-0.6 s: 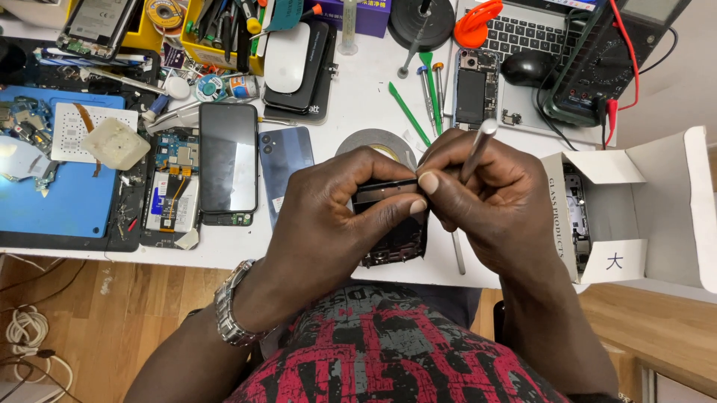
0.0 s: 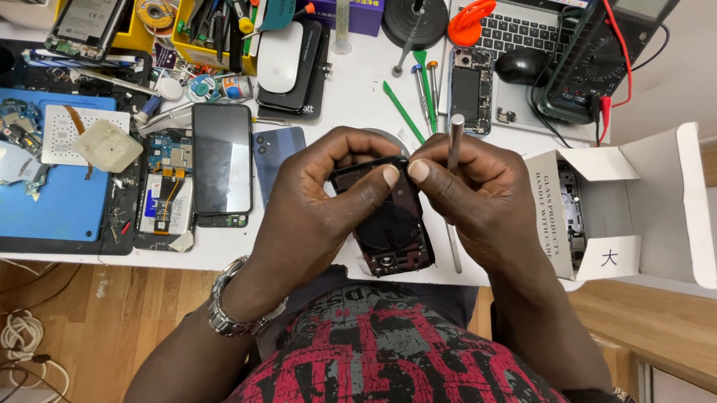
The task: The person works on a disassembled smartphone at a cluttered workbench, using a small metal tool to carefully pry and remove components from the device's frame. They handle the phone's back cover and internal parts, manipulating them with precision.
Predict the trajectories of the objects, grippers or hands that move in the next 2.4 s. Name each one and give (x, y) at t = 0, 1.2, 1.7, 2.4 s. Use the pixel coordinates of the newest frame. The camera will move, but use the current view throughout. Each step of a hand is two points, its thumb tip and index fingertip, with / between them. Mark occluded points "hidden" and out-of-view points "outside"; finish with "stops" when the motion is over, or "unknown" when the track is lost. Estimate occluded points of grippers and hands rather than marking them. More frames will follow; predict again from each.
black disassembled phone frame: (384, 218) (368, 195) (371, 194) (367, 200)
silver metal pry tool: (453, 162) (429, 164) (439, 160) (409, 225)
left hand: (395, 171)/(398, 159) (380, 150)/(363, 131) (388, 152)/(365, 132) (376, 153)/(354, 131)
right hand: (413, 167)/(409, 175) (406, 173)/(395, 177) (416, 168)/(402, 178) (396, 185)/(401, 173)

